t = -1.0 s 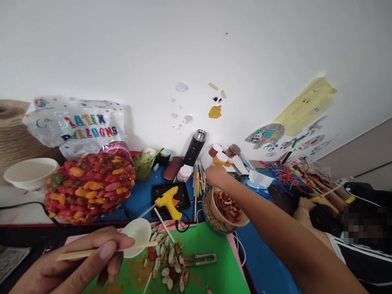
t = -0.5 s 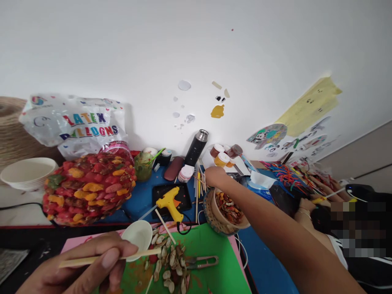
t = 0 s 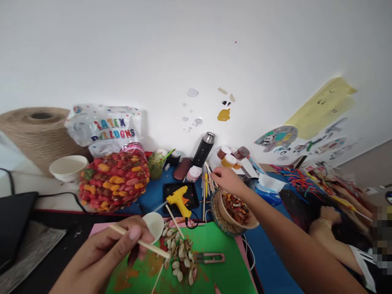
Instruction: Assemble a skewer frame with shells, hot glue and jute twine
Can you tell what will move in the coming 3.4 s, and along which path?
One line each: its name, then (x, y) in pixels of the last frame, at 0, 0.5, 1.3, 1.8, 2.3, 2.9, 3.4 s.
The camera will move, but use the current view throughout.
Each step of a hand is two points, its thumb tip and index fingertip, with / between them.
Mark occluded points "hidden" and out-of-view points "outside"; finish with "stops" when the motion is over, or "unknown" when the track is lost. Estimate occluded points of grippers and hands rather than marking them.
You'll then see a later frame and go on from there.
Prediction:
short wooden stick: hidden (153, 246) (159, 262) (165, 264) (168, 270) (164, 261) (161, 257)
short wooden stick: (209, 172) (171, 238) (163, 251) (167, 258) (168, 258) (165, 254) (162, 249)
right hand: (212, 174)/(214, 182) (168, 239)/(170, 246) (161, 259)/(158, 261) (168, 264)/(162, 270) (168, 265)/(163, 272) (172, 261)/(164, 268) (170, 259)/(162, 269)

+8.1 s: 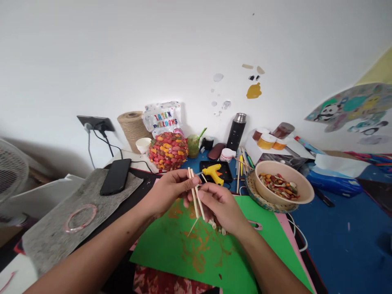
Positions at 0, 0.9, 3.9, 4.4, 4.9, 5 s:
short wooden stick: (193, 193) (197, 198) hidden hidden (173, 169) (178, 170)
short wooden stick: hidden hidden hidden hidden (235, 160) (219, 160)
left hand: (204, 180)/(200, 187) (210, 186)/(207, 189) unknown
right hand: (197, 190)/(195, 201) (198, 192)/(194, 204) (245, 160)/(248, 157) (243, 162)/(246, 159) (234, 157)/(237, 166) (219, 161)/(225, 171)

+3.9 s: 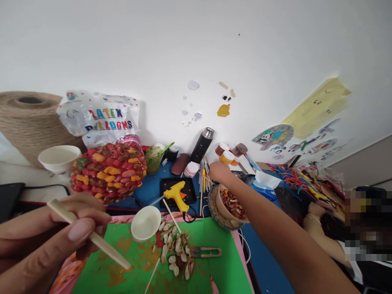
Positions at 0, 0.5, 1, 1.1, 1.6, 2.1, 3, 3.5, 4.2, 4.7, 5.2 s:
short wooden stick: hidden hidden (123, 226) (134, 233) (148, 246) (161, 252) (158, 256) (156, 259) (157, 255) (157, 255) (156, 251)
short wooden stick: hidden hidden (202, 184) (189, 190) (153, 233) (162, 243) (160, 250) (159, 251) (159, 246) (161, 251) (160, 250)
right hand: (208, 174)/(210, 171) (205, 177)/(208, 173) (202, 181)/(204, 190) (190, 194)/(195, 204) (150, 243)/(152, 248) (161, 255)/(157, 259) (159, 262)/(156, 264) (158, 268)/(153, 271) (156, 266)/(156, 267) (157, 268)/(160, 269) (159, 269)/(154, 273)

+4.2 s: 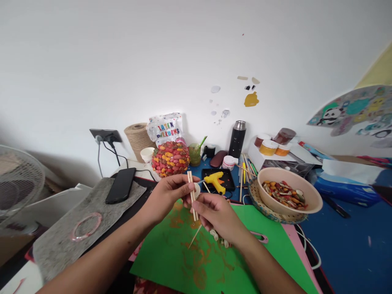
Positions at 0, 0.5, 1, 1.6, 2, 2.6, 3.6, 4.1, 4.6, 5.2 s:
short wooden stick: (192, 196) (191, 196) (192, 195) (191, 197) (189, 195) (186, 189) (189, 192) (187, 190) (179, 186) (180, 189)
short wooden stick: (194, 195) (194, 196) (194, 195) (194, 196) (192, 195) (189, 189) (190, 192) (189, 190) (185, 185) (188, 187)
left hand: (198, 184)/(200, 183) (198, 185)/(198, 187) (197, 184)/(199, 183) (195, 183)/(199, 182) (194, 181)/(194, 186) (191, 175)/(190, 180) (188, 177)/(190, 180) (189, 174)/(189, 179) (184, 171)/(185, 175) (186, 178)/(187, 180)
right hand: (191, 201)/(194, 213) (191, 201)/(197, 214) (191, 200)/(192, 215) (191, 203)/(194, 216) (192, 201)/(192, 214) (193, 198)/(189, 214) (191, 207)/(183, 218) (192, 205)/(183, 217) (190, 206)/(184, 215) (190, 203)/(186, 216)

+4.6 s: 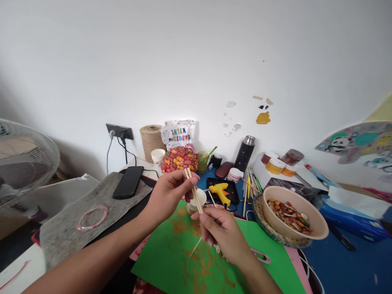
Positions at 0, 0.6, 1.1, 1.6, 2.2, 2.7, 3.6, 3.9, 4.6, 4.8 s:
short wooden stick: (193, 192) (193, 194) (194, 187) (193, 186) (190, 186) (188, 184) (194, 197) (195, 201) (190, 181) (197, 174)
short wooden stick: (195, 191) (197, 193) (199, 190) (206, 185) (203, 188) (203, 187) (200, 211) (200, 215) (214, 200) (213, 200)
left hand: (200, 178)/(198, 182) (201, 185)/(199, 187) (200, 181)/(195, 190) (197, 176)/(197, 178) (197, 176)/(197, 176) (196, 175)/(193, 176) (203, 188)/(201, 190) (204, 190)/(203, 194) (196, 176)/(197, 183) (188, 170)/(203, 174)
right hand: (200, 212)/(190, 221) (199, 210)/(192, 222) (207, 202)/(200, 212) (217, 196)/(207, 206) (216, 198)/(207, 208) (216, 197)/(208, 207) (196, 216)/(192, 230) (193, 218)/(190, 235) (212, 201)/(200, 217) (208, 202)/(198, 216)

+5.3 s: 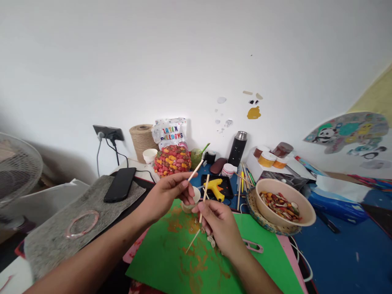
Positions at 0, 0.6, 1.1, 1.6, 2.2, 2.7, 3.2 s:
short wooden stick: (191, 176) (187, 181) (184, 181) (188, 191) (190, 196) (177, 183) (173, 184)
short wooden stick: (204, 198) (205, 192) (205, 198) (209, 196) (205, 199) (202, 198) (184, 218)
left hand: (192, 179)/(195, 176) (193, 180)/(189, 187) (190, 176)/(186, 184) (196, 185)/(194, 185) (198, 190)/(197, 187) (182, 173)/(184, 171) (183, 176)/(186, 173)
right hand: (199, 198)/(191, 212) (200, 194)/(195, 207) (197, 202)/(195, 213) (205, 196)/(199, 209) (199, 201)/(195, 216) (197, 201)/(196, 219) (179, 222)/(190, 236)

